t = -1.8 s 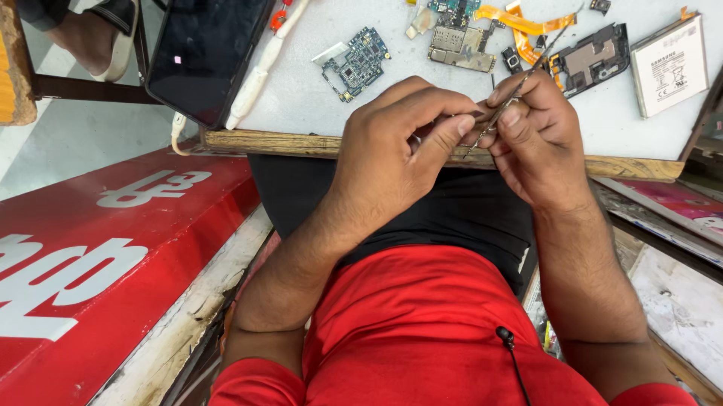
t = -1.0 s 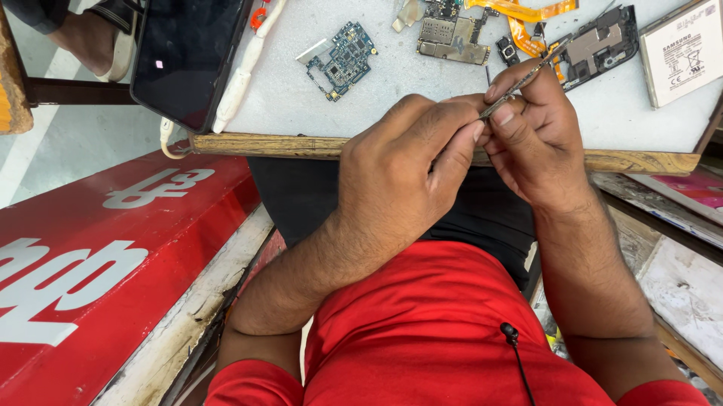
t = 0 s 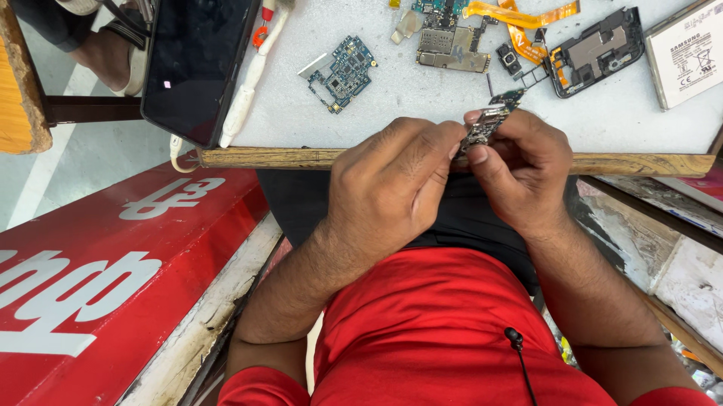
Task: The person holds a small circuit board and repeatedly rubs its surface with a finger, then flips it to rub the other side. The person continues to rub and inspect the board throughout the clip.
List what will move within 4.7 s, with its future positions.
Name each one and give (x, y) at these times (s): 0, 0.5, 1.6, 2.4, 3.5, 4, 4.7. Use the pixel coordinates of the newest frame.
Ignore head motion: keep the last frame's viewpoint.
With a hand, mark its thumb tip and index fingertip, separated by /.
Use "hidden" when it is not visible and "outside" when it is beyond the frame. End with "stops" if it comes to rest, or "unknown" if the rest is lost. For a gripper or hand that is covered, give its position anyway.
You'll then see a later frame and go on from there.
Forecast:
long narrow blue circuit board: (490, 120) (506, 109) (517, 103) (518, 100) (505, 107) (506, 101) (518, 104)
left hand: (451, 149)/(456, 127) (470, 156)/(466, 140) (457, 147)/(457, 127) (458, 145)/(458, 125) (457, 136)/(456, 133) (461, 141)/(459, 137) (457, 154)/(461, 130)
right hand: (474, 148)/(475, 119) (513, 125)/(497, 107) (497, 127)/(505, 116) (494, 129)/(501, 113) (485, 131)/(498, 121) (487, 128)/(494, 115) (499, 129)/(503, 115)

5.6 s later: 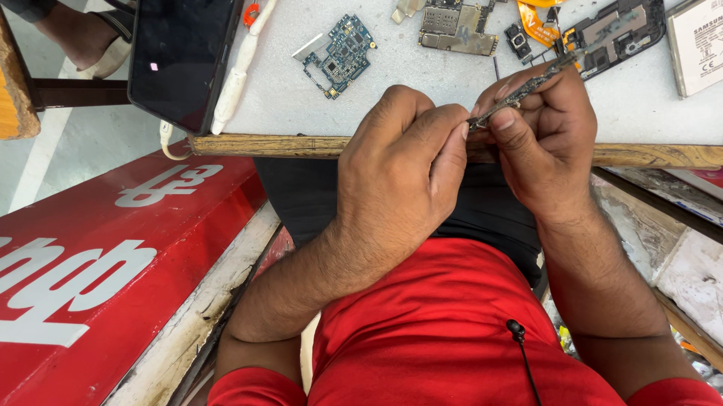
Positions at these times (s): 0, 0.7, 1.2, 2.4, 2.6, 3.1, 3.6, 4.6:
long narrow blue circuit board: (529, 88) (521, 84) (512, 98) (521, 92) (521, 92) (522, 90) (517, 95) (509, 104)
left hand: (462, 129)/(459, 110) (468, 120)/(467, 122) (468, 129)/(465, 131) (474, 137)/(469, 122) (476, 133)/(471, 118) (475, 135)/(473, 113) (469, 131)/(465, 124) (469, 134)/(459, 137)
right hand: (501, 115)/(510, 103) (504, 106)/(513, 95) (503, 114)/(513, 104) (502, 114)/(508, 104) (501, 113)/(508, 103) (503, 112)/(506, 101) (498, 119)/(508, 105) (486, 126)/(497, 118)

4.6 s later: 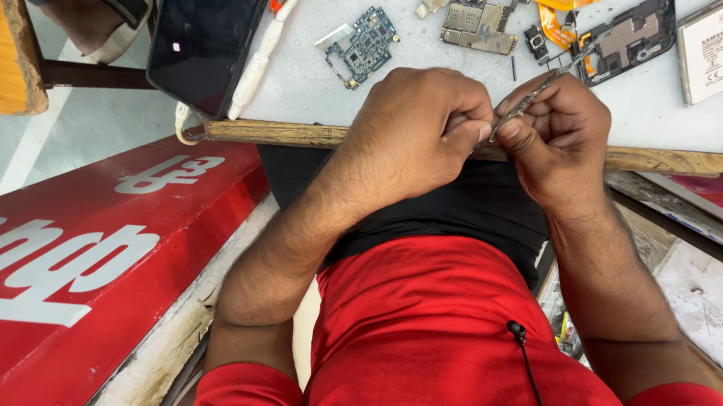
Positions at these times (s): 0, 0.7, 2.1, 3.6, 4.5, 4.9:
long narrow blue circuit board: (526, 101) (522, 106) (533, 88) (537, 80) (530, 83) (531, 87)
left hand: (487, 128)/(477, 131) (483, 132)/(468, 135) (478, 129)/(488, 97) (482, 124)/(482, 109) (480, 128)/(484, 100) (486, 114)/(485, 111)
right hand: (502, 122)/(511, 116) (502, 129)/(509, 119) (514, 109)/(516, 101) (511, 114)/(508, 97) stops

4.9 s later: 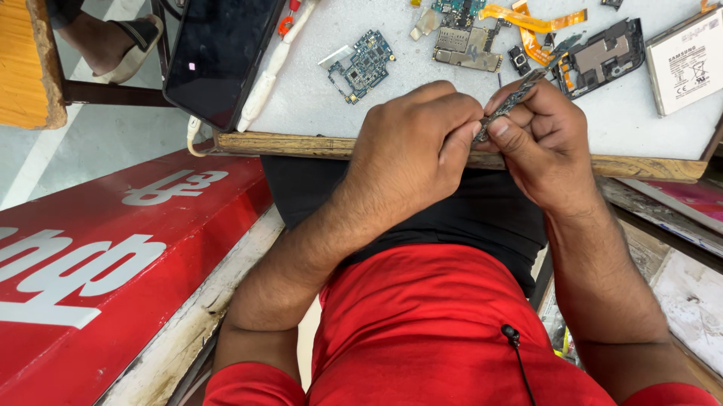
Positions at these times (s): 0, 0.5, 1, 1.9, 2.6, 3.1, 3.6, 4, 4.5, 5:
long narrow blue circuit board: (515, 99) (512, 107) (519, 102) (520, 98) (520, 102) (513, 111) (514, 115) (517, 116) (513, 119) (521, 112)
left hand: (475, 124)/(474, 121) (480, 130)/(476, 133) (487, 129)/(484, 118) (482, 136)/(478, 124) (487, 135)/(483, 127) (485, 129)/(487, 135) (482, 133)/(482, 117) (471, 142)/(478, 119) (481, 136)/(480, 139) (488, 134)/(480, 137)
right hand: (498, 123)/(494, 109) (500, 130)/(495, 120) (508, 127)/(503, 116) (501, 127)/(498, 112) (505, 131)/(501, 119) (503, 137)/(500, 124) (499, 136)/(501, 108) (492, 137)/(498, 106) (496, 146)/(489, 121) (501, 145)/(490, 118)

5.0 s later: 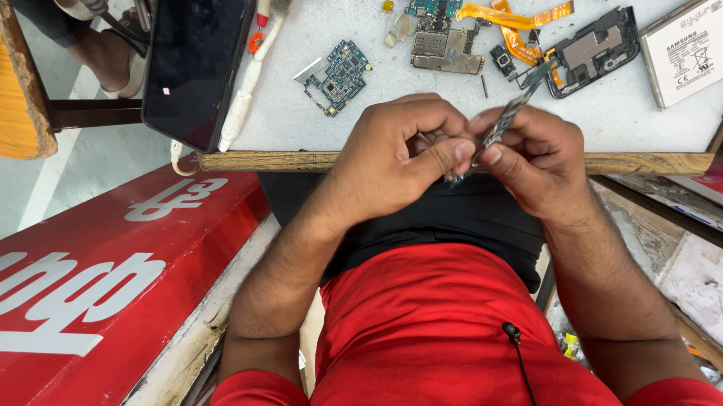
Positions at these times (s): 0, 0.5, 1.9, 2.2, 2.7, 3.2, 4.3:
long narrow blue circuit board: (505, 118) (506, 83) (509, 71) (504, 75) (517, 82) (509, 105) (493, 121)
small silver metal shield frame: (435, 139) (388, 85) (373, 30) stops
left hand: (470, 146)/(462, 148) (392, 95)/(383, 74) (373, 62)/(367, 33) (399, 119)/(420, 88) (450, 141)/(444, 139) (440, 156)/(442, 145) (465, 128)/(469, 102)
right hand: (488, 152)/(475, 124) (520, 102)/(497, 46) (514, 101)/(505, 35) (512, 105)/(501, 42) (497, 119)/(503, 48) (521, 96)/(498, 72) (498, 123)/(490, 113)

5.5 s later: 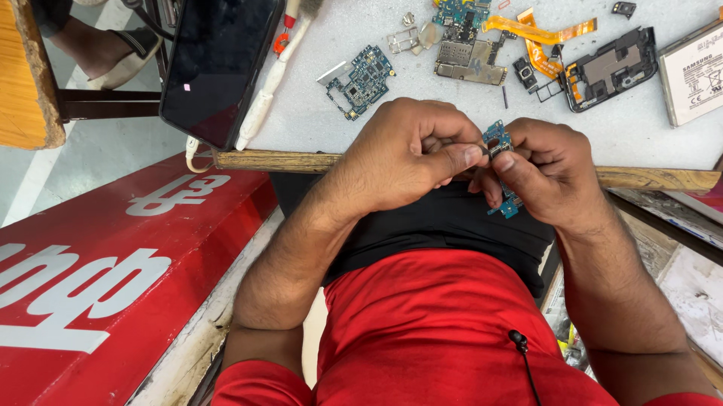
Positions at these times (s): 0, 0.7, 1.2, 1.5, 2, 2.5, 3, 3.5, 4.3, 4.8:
long narrow blue circuit board: (500, 164) (502, 167) (503, 154) (506, 153) (507, 149) (501, 159) (502, 163) stops
left hand: (479, 155)/(480, 157) (492, 161)/(487, 168) (488, 161)/(494, 136) (492, 154)/(496, 130) (491, 153)/(495, 132) (485, 170)/(488, 138) (476, 165)/(484, 137) (478, 162)/(481, 139) (473, 158)/(479, 142) (488, 164)/(493, 159)
right hand: (497, 155)/(489, 166) (501, 160)/(494, 173) (522, 143)/(508, 139) (524, 140)/(511, 132) (522, 141)/(513, 131) (514, 147)/(496, 133) (515, 150)/(493, 136) (514, 148)/(493, 133) (511, 151)/(490, 130) (517, 157)/(494, 138)

